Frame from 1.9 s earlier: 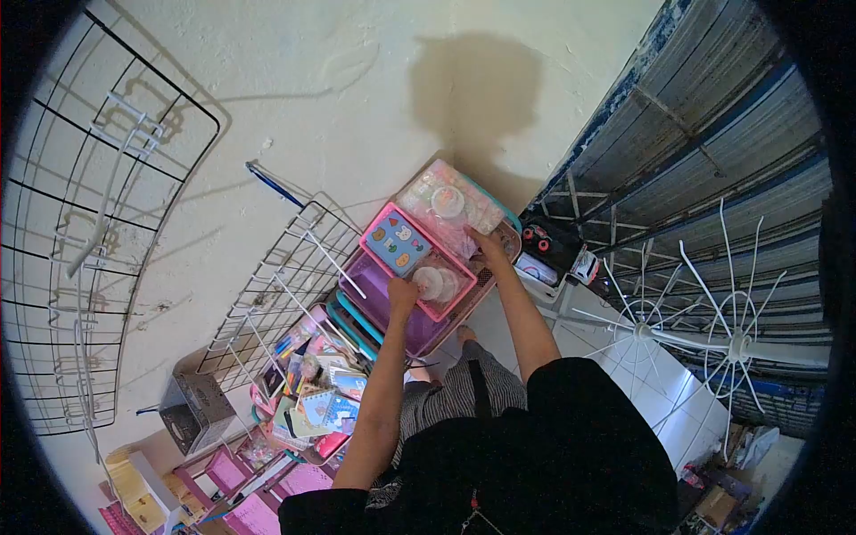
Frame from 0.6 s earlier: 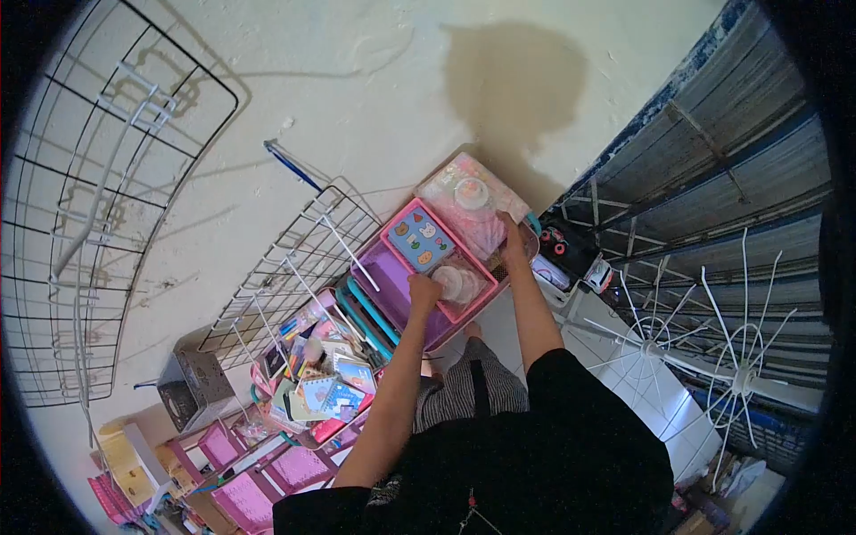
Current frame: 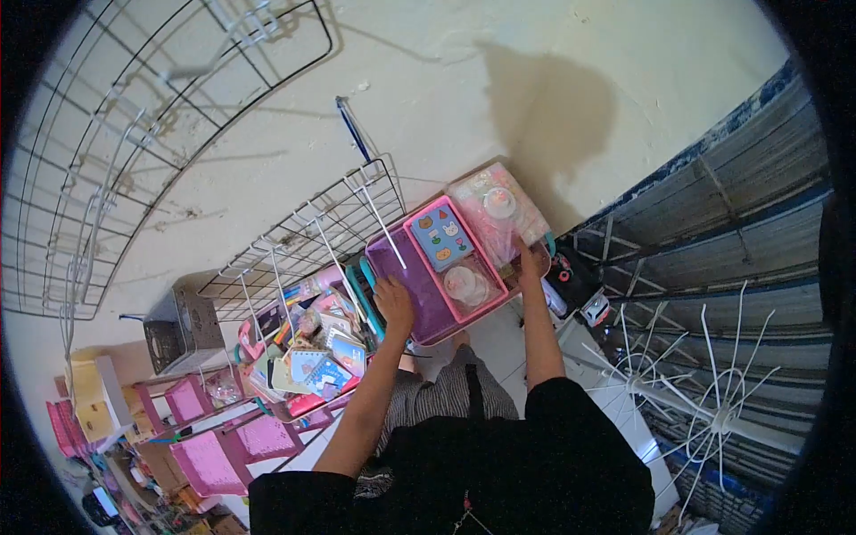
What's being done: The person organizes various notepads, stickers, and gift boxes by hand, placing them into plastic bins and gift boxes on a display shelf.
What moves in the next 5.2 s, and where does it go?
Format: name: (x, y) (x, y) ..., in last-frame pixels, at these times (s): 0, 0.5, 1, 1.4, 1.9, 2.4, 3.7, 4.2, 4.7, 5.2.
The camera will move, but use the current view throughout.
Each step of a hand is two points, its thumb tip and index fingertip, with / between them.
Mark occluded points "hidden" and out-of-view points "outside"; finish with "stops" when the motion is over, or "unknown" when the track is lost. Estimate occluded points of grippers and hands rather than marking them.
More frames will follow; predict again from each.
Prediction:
clear plastic box of colorful items with round tub: (498, 211) (497, 212) (497, 212) (499, 211) (498, 211) (499, 211) (554, 227) (546, 232) (552, 243) (530, 228)
left hand: (400, 289)/(388, 277) (399, 296)/(387, 273) (413, 296)/(408, 279) (444, 281)/(419, 261) (448, 280)/(416, 258) (447, 282)/(417, 260) (442, 274)/(428, 261) (442, 268)/(430, 261) (436, 268)/(415, 247) (443, 270)/(422, 249)
right hand: (515, 235)/(525, 231) (492, 278)/(495, 270) (498, 284)/(498, 271) (522, 241)/(529, 237) (508, 229)/(514, 227) (512, 232)/(521, 227) (564, 258)/(563, 251) (567, 267)/(559, 257) (573, 280)/(566, 269) (551, 255)/(545, 245)

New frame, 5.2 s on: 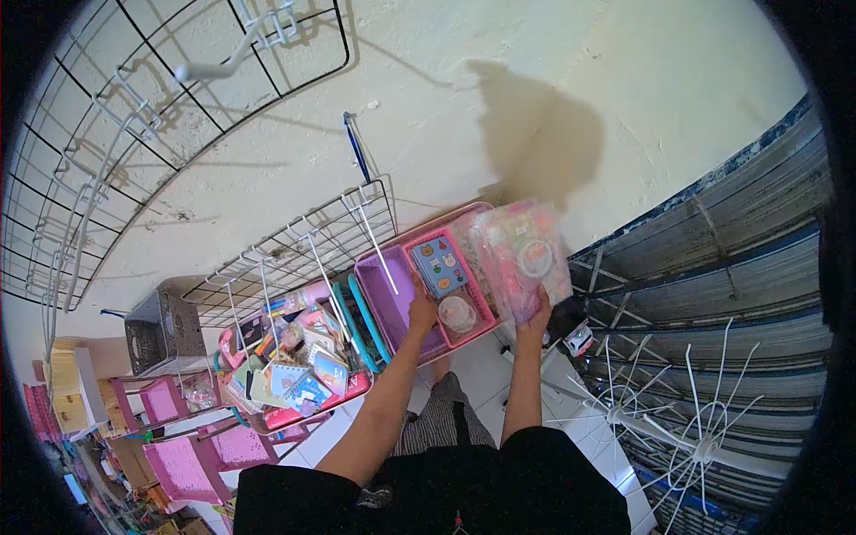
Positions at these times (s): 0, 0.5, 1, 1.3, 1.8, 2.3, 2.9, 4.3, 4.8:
clear plastic box of colorful items with round tub: (522, 259) (494, 244) stops
left hand: (431, 295)/(411, 273) (432, 294)/(412, 272) (429, 336)/(416, 312) (423, 361)/(419, 348) (414, 359)/(416, 353) (410, 361)/(410, 357) (415, 363)/(415, 354) (425, 267)/(408, 241) (466, 239)/(453, 214)
right hand: (541, 287)/(535, 276) (506, 268)/(506, 262) (463, 325)/(475, 308) (444, 330)/(445, 317) (448, 324)/(449, 310) (443, 326)/(443, 310) (444, 323)/(440, 308) (436, 326)/(436, 301) (513, 263)/(531, 271)

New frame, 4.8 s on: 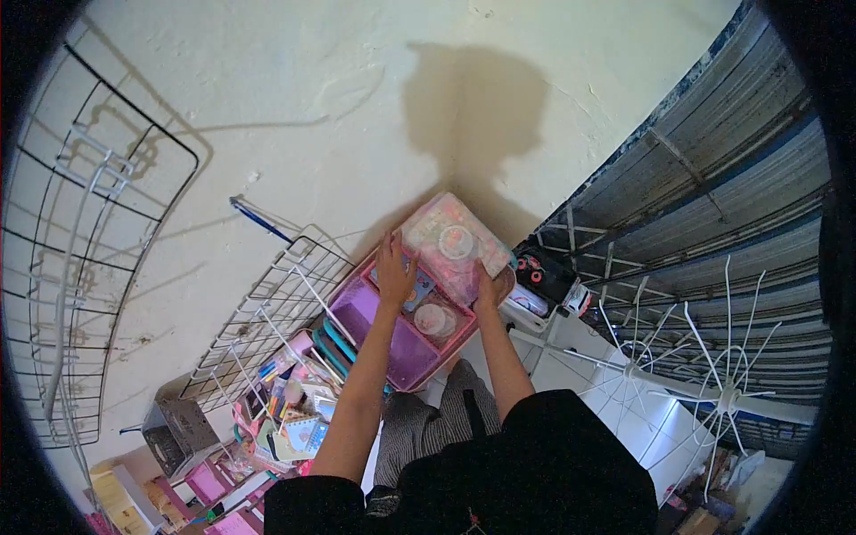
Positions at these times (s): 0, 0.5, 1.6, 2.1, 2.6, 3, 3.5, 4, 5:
left hand: (418, 252)/(397, 231) (419, 226)/(404, 215) (434, 353)/(424, 331) outside unknown
right hand: (474, 261)/(497, 260) (475, 260)/(495, 256) (487, 262)/(497, 258) (424, 465)/(431, 428) unknown

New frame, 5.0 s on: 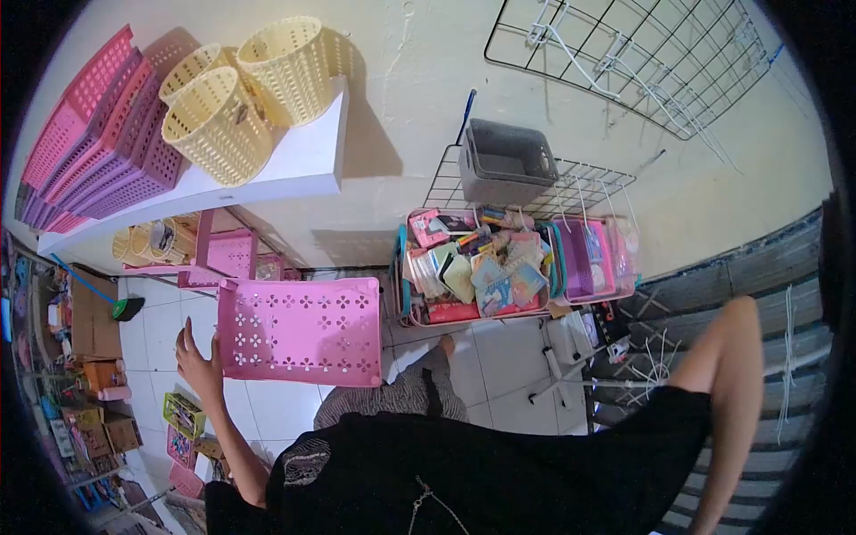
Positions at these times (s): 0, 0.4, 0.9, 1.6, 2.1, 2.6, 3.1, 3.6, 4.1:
long purple plastic basket: (575, 258) (575, 258) (575, 258) (574, 258) (572, 259) (582, 256) (617, 262) (600, 331) (331, 338)
pink tiered plastic trolley: (300, 330) (307, 330) (293, 329) (299, 329) (292, 332) (288, 336) (292, 335) (304, 332) (228, 335)
left hand: (214, 337)/(189, 319) (228, 341)/(212, 328) (219, 342)/(205, 336) (265, 280)/(246, 281) (260, 298)/(241, 298) (263, 318)/(244, 317) (257, 335)/(240, 333) (235, 315)/(219, 307) (170, 348)/(197, 326)
right hand: (618, 523)/outside outside (599, 415)/(584, 406) (577, 295)/(584, 300) (578, 295)/(580, 301) (592, 286)/(593, 293) (630, 299)/(626, 307) (648, 377)/(645, 388) (443, 368)/(448, 351)

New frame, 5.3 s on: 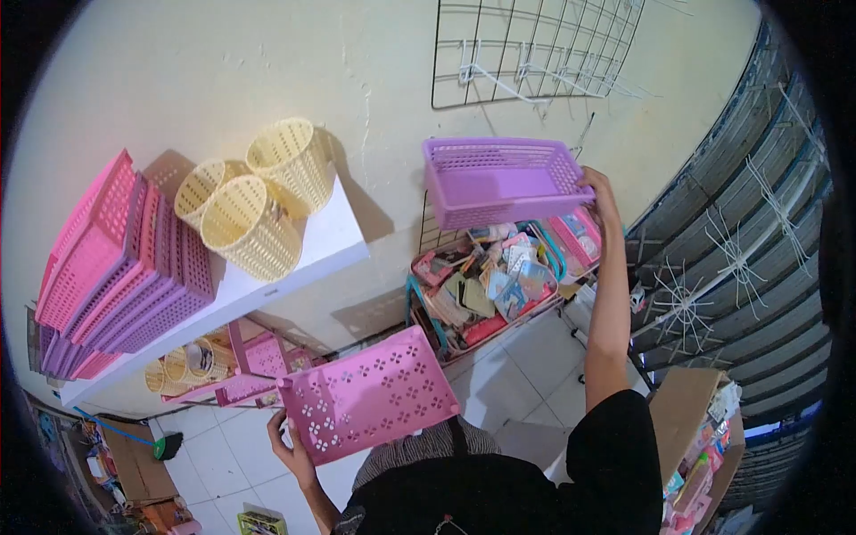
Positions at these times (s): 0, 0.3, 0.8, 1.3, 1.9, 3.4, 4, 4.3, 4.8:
long purple plastic basket: (506, 181) (476, 164) stops
bunch of blue and green spiral notepads: (481, 292) (481, 292) (481, 292) (476, 292) (479, 290) (365, 401) (403, 383) stops
pink notebook: hidden hidden hidden hidden hidden (447, 300) (447, 300) (447, 300) (476, 282)
left hand: (291, 423)/(286, 414) (299, 429)/(293, 423) (423, 340)/(419, 322) (480, 303)/(445, 271) (479, 297)/(455, 275) (333, 416)/(307, 395) (318, 396)/(302, 395) (343, 343)/(332, 339) (413, 303)/(406, 296)
right hand: (582, 180)/(581, 181) (542, 146)/(543, 151) (551, 253)/(550, 251) (505, 307)/(503, 262) (505, 299)/(504, 271) (401, 393)/(398, 358) (432, 342)/(434, 320) (430, 320)/(445, 292) (494, 279)/(479, 283)

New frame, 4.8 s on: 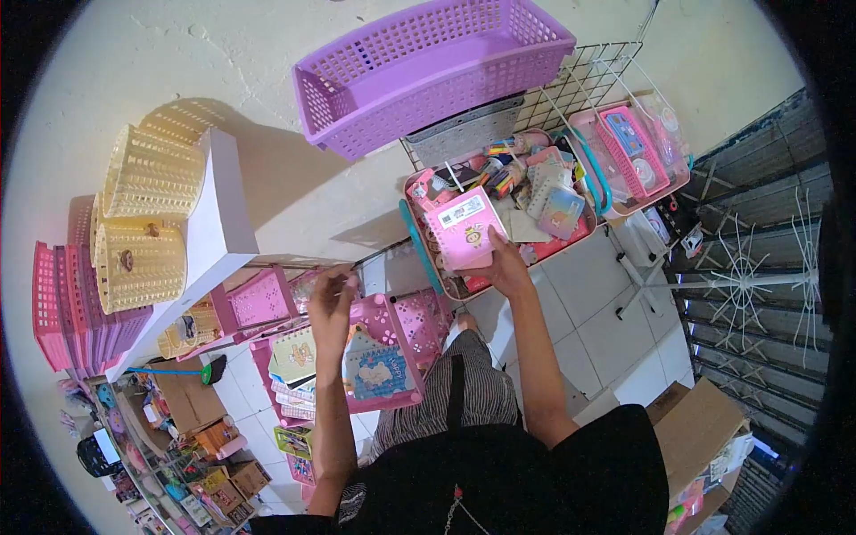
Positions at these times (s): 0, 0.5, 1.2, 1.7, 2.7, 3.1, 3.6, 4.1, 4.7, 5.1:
pink notebook: (467, 230) (326, 363) (314, 385) (310, 386) (296, 382) stops
bunch of pastel spiral notepads: (556, 203) (556, 203) (556, 203) (549, 196) (532, 241) (351, 363) (366, 370) (361, 370) (358, 369) (358, 363)
small blue notepad: hidden hidden hidden hidden hidden (549, 177) (549, 177) (549, 177) (550, 174) (422, 252)
left hand: (352, 283)/(346, 270) (315, 378)/(309, 363) (286, 389)/(265, 395) (280, 400)/(270, 401) (250, 391)/(244, 378) (315, 368)/(290, 333) (354, 356)/(316, 322) (373, 378)/(336, 334) (368, 370)/(329, 343) (368, 375)/(315, 352)
right hand: (491, 229)/(476, 227) (401, 321)/(393, 298) (556, 217)/(561, 159) (551, 211)/(563, 166) (525, 275)/(538, 232) (342, 390)/(344, 326) (453, 300)/(464, 273) (528, 238)/(525, 211) (551, 191)/(558, 182) (453, 280)/(452, 267)

